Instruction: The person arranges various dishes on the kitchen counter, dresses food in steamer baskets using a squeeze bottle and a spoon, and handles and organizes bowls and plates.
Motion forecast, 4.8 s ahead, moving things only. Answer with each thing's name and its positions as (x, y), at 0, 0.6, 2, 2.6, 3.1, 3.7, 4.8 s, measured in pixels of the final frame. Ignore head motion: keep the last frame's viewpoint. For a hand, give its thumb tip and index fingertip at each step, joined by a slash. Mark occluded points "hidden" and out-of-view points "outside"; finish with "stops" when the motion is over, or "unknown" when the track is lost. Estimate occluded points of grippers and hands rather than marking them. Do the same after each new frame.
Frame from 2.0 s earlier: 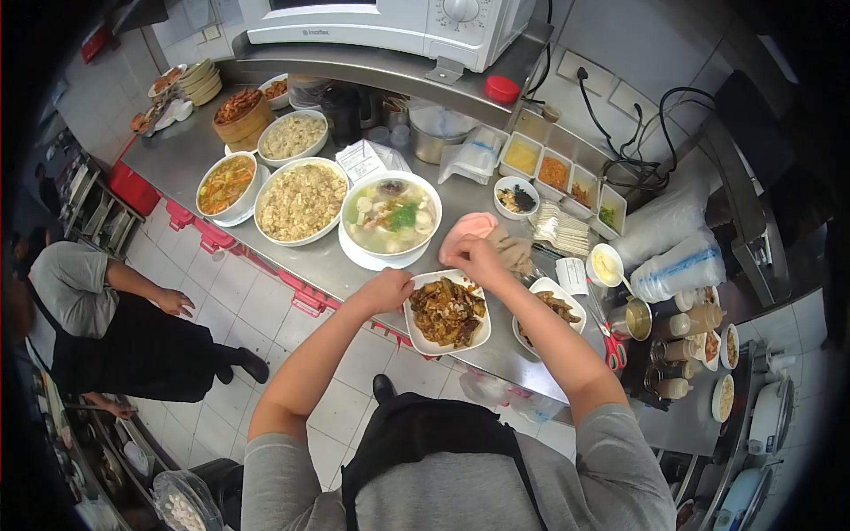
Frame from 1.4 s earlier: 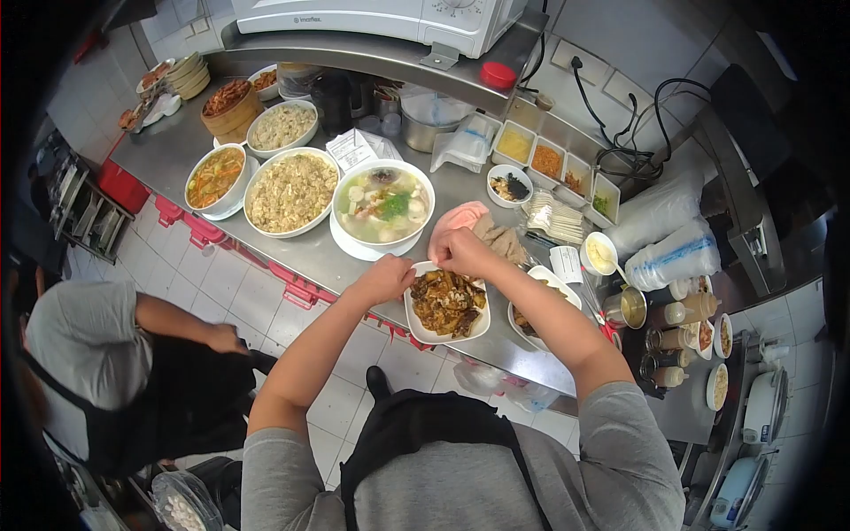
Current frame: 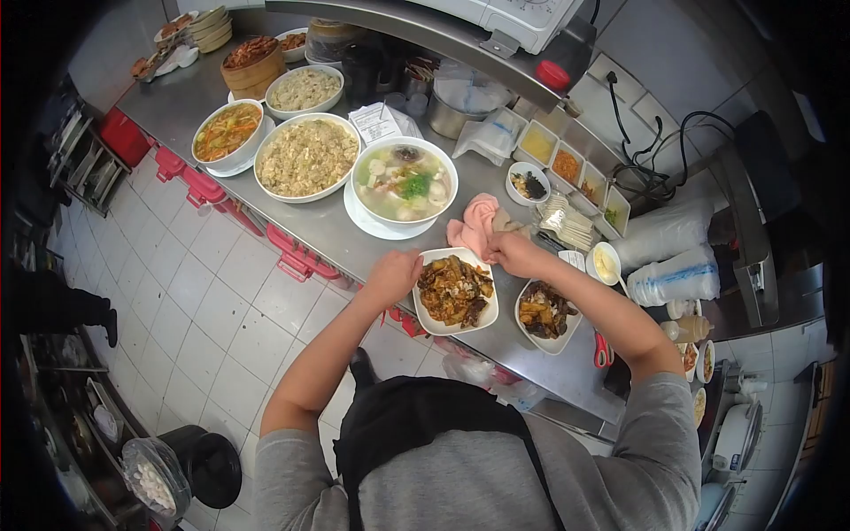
larger square white plate of stir-fried eggplant: (454, 291) (445, 290) (591, 367) (599, 364) (455, 325) (456, 301) (601, 383)
smaller square white plate of stir-fried eggplant: (547, 313) (547, 313) (547, 313) (547, 313) (547, 313) (547, 313) (577, 454)
small metal spoon: hidden hidden (660, 375) (645, 369) (612, 321) (653, 366) hidden
left hand: (421, 260)/(414, 262) (401, 281)/(406, 275) (573, 381)/(574, 366) (575, 378)/(580, 360) (417, 349)/(428, 319) (408, 318)/(424, 297) (570, 389)/(577, 364)
right hand: (493, 262)/(488, 262) (504, 222)/(503, 209) (668, 386)/(667, 383) (657, 389)/(657, 383) (629, 346)/(630, 340) (657, 382)/(656, 379) (579, 484)/(576, 467)

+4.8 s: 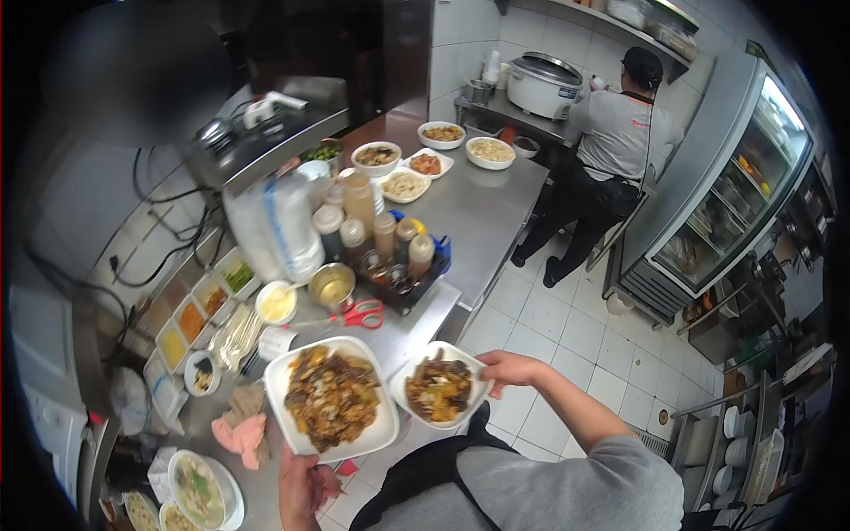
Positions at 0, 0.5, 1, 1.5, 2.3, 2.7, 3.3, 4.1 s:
larger square white plate of stir-fried eggplant: (331, 398) (514, 241) (498, 200) (498, 193) (498, 193) (499, 194) (500, 177) (499, 175)
smaller square white plate of stir-fried eggplant: (441, 385) (564, 235) (528, 181) (521, 176) (521, 176) (520, 180) (515, 169) (518, 160)
left hand: (310, 457)/(306, 426) (509, 264)/(504, 251) (507, 212)/(494, 208) (472, 148)/(457, 147) (460, 134)/(446, 139) (500, 202)/(483, 207) (505, 187)/(485, 187) (530, 331)/(540, 338)
right hand: (483, 379)/(468, 373) (582, 250)/(579, 248) (532, 193)/(532, 194) (536, 144)/(534, 145) (493, 133)/(491, 142) (537, 173)/(527, 174) (531, 160)/(523, 160) (507, 225)/(497, 229)

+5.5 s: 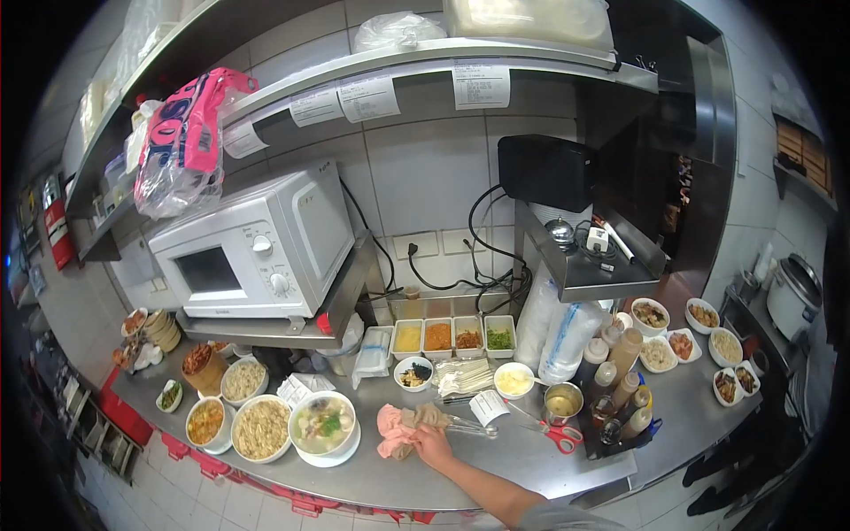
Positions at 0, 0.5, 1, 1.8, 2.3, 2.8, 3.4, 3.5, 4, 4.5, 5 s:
bamboo steamer basket of chicken feet: (199, 361) (199, 361) (199, 361) (199, 361) (199, 361) (199, 361) (203, 362) (202, 361) (192, 358) (156, 369) (226, 430)
second bamboo steamer basket: (209, 378) (209, 378) (209, 378) (209, 378) (209, 378) (209, 378) (213, 385) (210, 385) (201, 381) (165, 399) hidden
round white underplate: hidden hidden hidden hidden (204, 396) (204, 396) (217, 397) (215, 397) (208, 392) (170, 412) (279, 461)

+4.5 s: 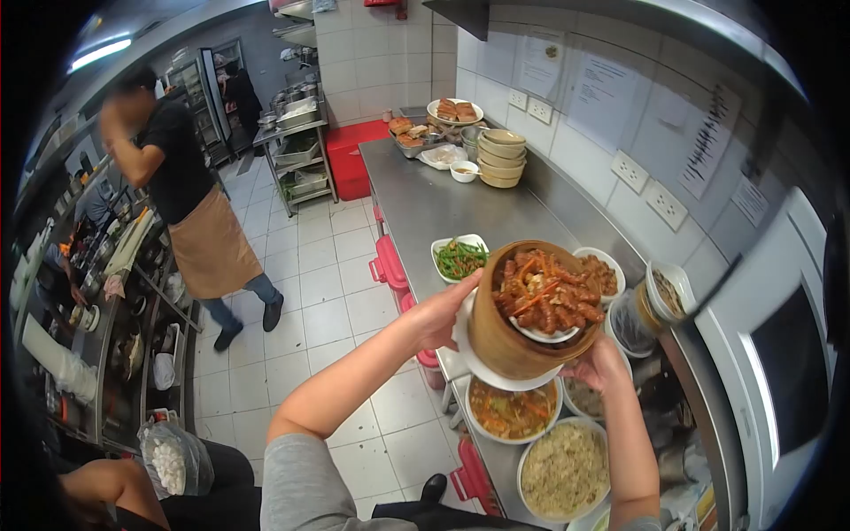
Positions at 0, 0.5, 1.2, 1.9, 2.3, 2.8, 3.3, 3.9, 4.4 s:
bamboo steamer basket of chicken feet: (542, 295) outside hidden hidden hidden hidden hidden hidden hidden
round white underplate: (489, 364) outside outside outside stops
left hand: (479, 265)/(486, 286) outside outside outside unknown
right hand: (585, 319)/(562, 318) outside unknown

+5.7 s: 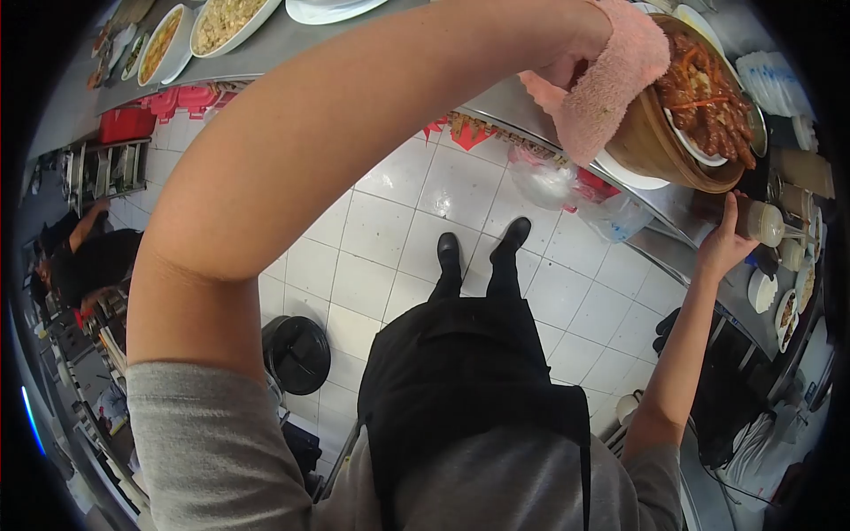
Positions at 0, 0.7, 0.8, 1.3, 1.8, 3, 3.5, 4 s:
pink cloth: (606, 77) (623, 70) (619, 73) (602, 74) (611, 23) (591, 30) (635, 79) (529, 44)
bamboo steamer basket of chicken feet: (697, 104) (695, 102) (685, 105) (671, 104) (696, 67) (675, 66) (695, 102) (695, 102)
squeeze bottle of reddish-brown sauce: (741, 218) (764, 221) (789, 235) (786, 214) (813, 247) hidden (793, 164) hidden
left hand: (597, 99)/(598, 59) (601, 128)/(601, 99) (609, 144)/(601, 85) (611, 165)/(585, 102) (641, 130)/(624, 62) (646, 157)/(641, 94) (639, 154)/(623, 94) outside/(546, 12)
right hand: (732, 196)/(747, 197) (762, 204)/(769, 196) (788, 218)/(791, 209) (782, 252)/(790, 197) (803, 244)/(812, 203) unknown

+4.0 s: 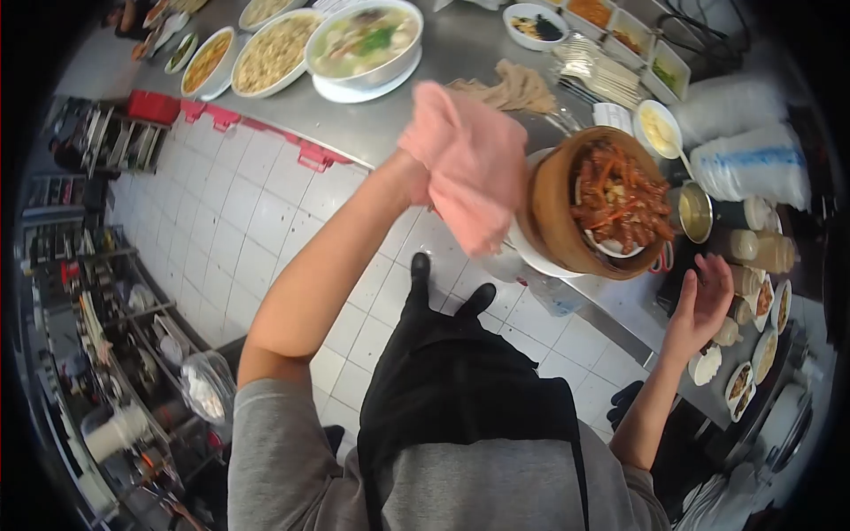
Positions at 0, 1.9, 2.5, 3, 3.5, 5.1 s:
pink cloth: (465, 162) (111, 193) (59, 125) hidden hidden hidden
left hand: (472, 103)/(489, 132) (116, 191)/(119, 180) unknown

